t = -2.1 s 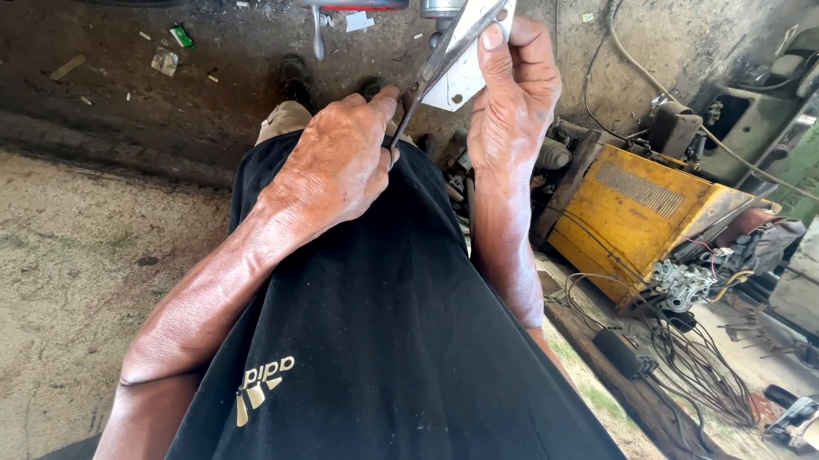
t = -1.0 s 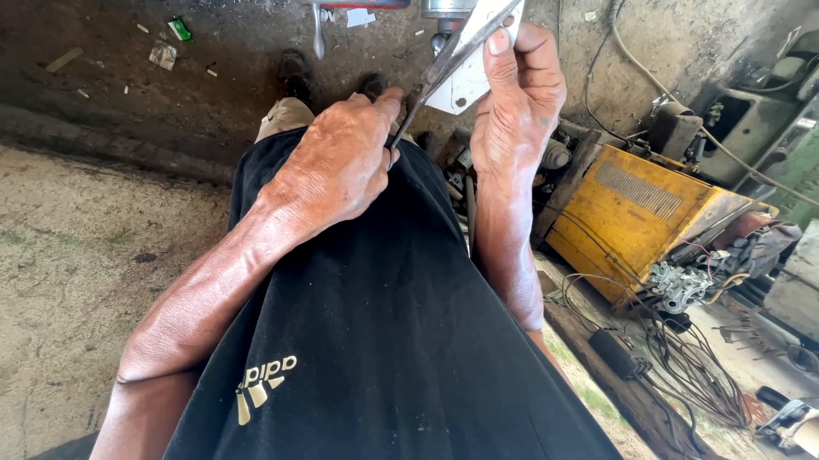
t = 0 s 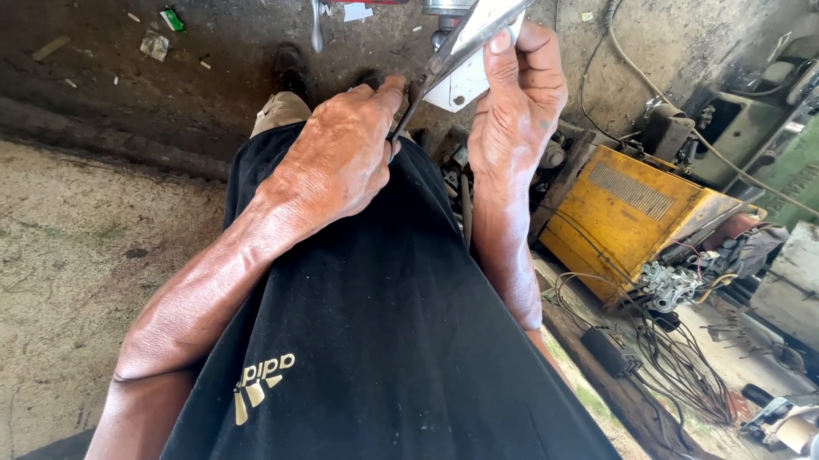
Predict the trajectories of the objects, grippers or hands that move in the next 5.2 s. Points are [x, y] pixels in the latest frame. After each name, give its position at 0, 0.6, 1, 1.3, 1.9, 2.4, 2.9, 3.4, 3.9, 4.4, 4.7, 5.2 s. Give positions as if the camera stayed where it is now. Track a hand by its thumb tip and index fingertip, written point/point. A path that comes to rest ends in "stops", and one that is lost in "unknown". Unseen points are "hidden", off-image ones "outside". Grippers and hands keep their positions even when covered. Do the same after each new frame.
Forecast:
metal scissors: [430, 72] [430, 73] [431, 73] [430, 74] [431, 75] [432, 75] [430, 77] [431, 83] [405, 63] [400, 13] [396, 32] [370, 19]
white gasket cutout with holes: [475, 56] [475, 57] [476, 57] [475, 57] [476, 58] [480, 54] [480, 55] [475, 56] [484, 48] [473, 74] [486, 81] [470, 72]
left hand: [391, 146]/[399, 79] [388, 145]/[398, 83] [387, 146]/[398, 86] [387, 145]/[397, 88] [388, 143]/[399, 88] [389, 140]/[399, 84] [383, 140]/[400, 95] [404, 164]/[414, 126] [407, 164]/[405, 119] [423, 86]/[415, 24] [421, 96]/[415, 39] [405, 82]/[393, 26]
right hand: [500, 40]/[501, 28] [498, 40]/[498, 35] [499, 41]/[498, 38] [498, 40]/[498, 35] [499, 37]/[500, 33] [502, 34]/[501, 35] [500, 35]/[499, 33] [495, 39]/[495, 27] [519, 27]/[524, 20] [485, 54]/[499, 41] [457, 82]/[472, 55] [450, 80]/[457, 58]

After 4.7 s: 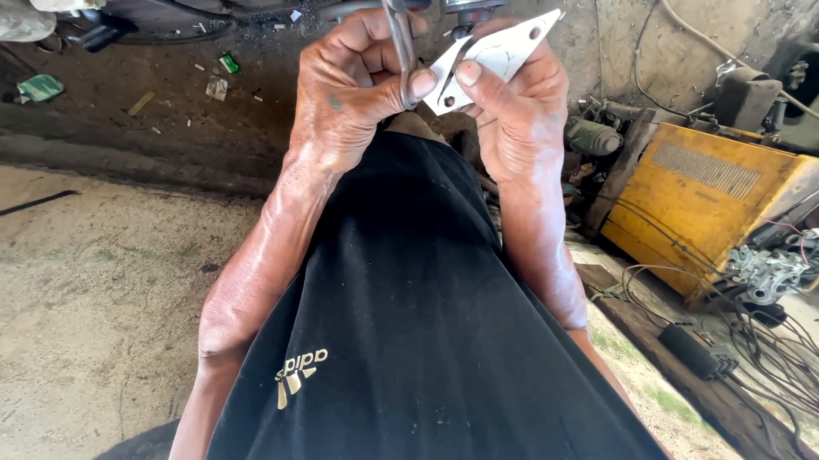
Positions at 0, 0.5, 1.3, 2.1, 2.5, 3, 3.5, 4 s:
metal scissors: [397, 26] [369, 18] [388, 3] [428, 32] [428, 44] [426, 46] [430, 43] [430, 37]
white gasket cutout with holes: [491, 59] [475, 53] outside [487, 7] [478, 17] stops
left hand: [427, 83]/[417, 30] [409, 71]/[393, 21] [419, 117]/[400, 83] [419, 136]/[410, 62] [428, 145]/[423, 68] [424, 144]/[426, 73] [427, 141]/[425, 69] [428, 138]/[429, 64]
right hand: [464, 65]/[477, 37] [457, 65]/[463, 43] [523, 8]/outside [504, 20]/[527, 1] [494, 29]/[514, 16] [489, 36]/[509, 22] stops

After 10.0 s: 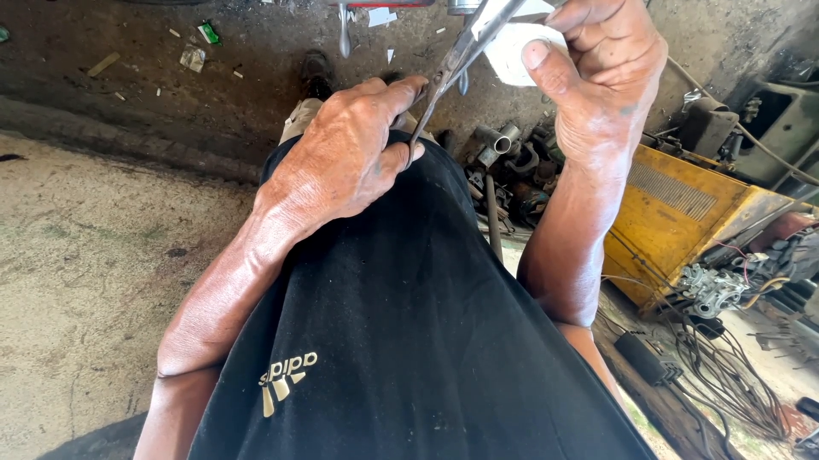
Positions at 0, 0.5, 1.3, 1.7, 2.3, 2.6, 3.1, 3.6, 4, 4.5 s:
metal scissors: [452, 64] [453, 63] [434, 66] [397, 21] [417, 0] [418, 4] [443, 85] [451, 84] [444, 87] [442, 93]
white gasket cutout with holes: [520, 51] [520, 50] [526, 57] [496, 64] [493, 72] [508, 62] [519, 69] [497, 79] [494, 83] [493, 89]
left hand: [413, 150]/[419, 80] [417, 148]/[420, 80] [425, 156]/[433, 94] [434, 94]/[420, 30] [452, 93]/[438, 34] [439, 112]/[429, 42] [413, 163]/[425, 91] [418, 150]/[425, 76] [410, 154]/[420, 81] [407, 158]/[416, 86]
right hand: [528, 48]/[556, 28] [529, 47]/[559, 26] [531, 50]/[554, 25] [506, 63]/[516, 26] [489, 75]/[522, 19] [516, 56]/[519, 29] [533, 44]/[526, 30] [511, 51]/[507, 29] [505, 52]/[500, 36] [503, 58]/[499, 57]

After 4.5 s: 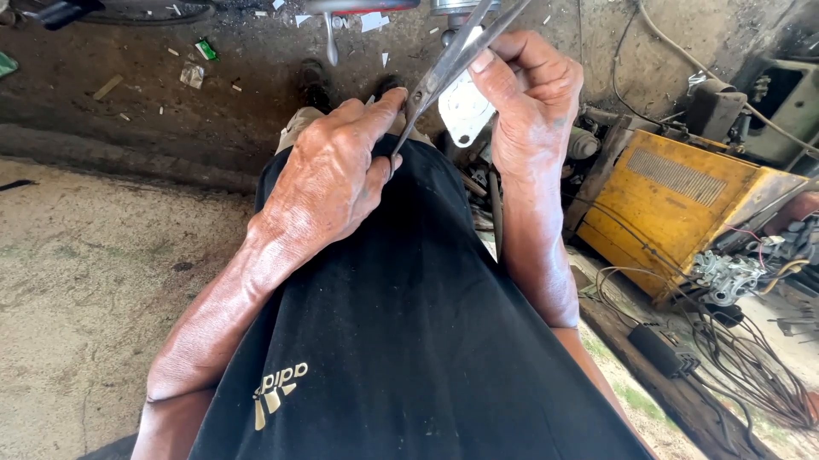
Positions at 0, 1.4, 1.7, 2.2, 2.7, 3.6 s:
metal scissors: [421, 95] [411, 106] [420, 91] [433, 89] [421, 97] [406, 72]
white gasket cutout with holes: [468, 88] [471, 79] [500, 58] [519, 54] [525, 56] [513, 45]
left hand: [392, 161]/[395, 90] [395, 189]/[408, 121] [417, 177]/[414, 155] [413, 168]/[419, 86] [389, 163]/[393, 82] [399, 161]/[405, 95]
right hand: [475, 57]/[472, 55] [458, 108]/[442, 73] [483, 106]/[481, 44] [472, 55]/[492, 41] [459, 73]/[457, 63] [451, 62]/[447, 56]

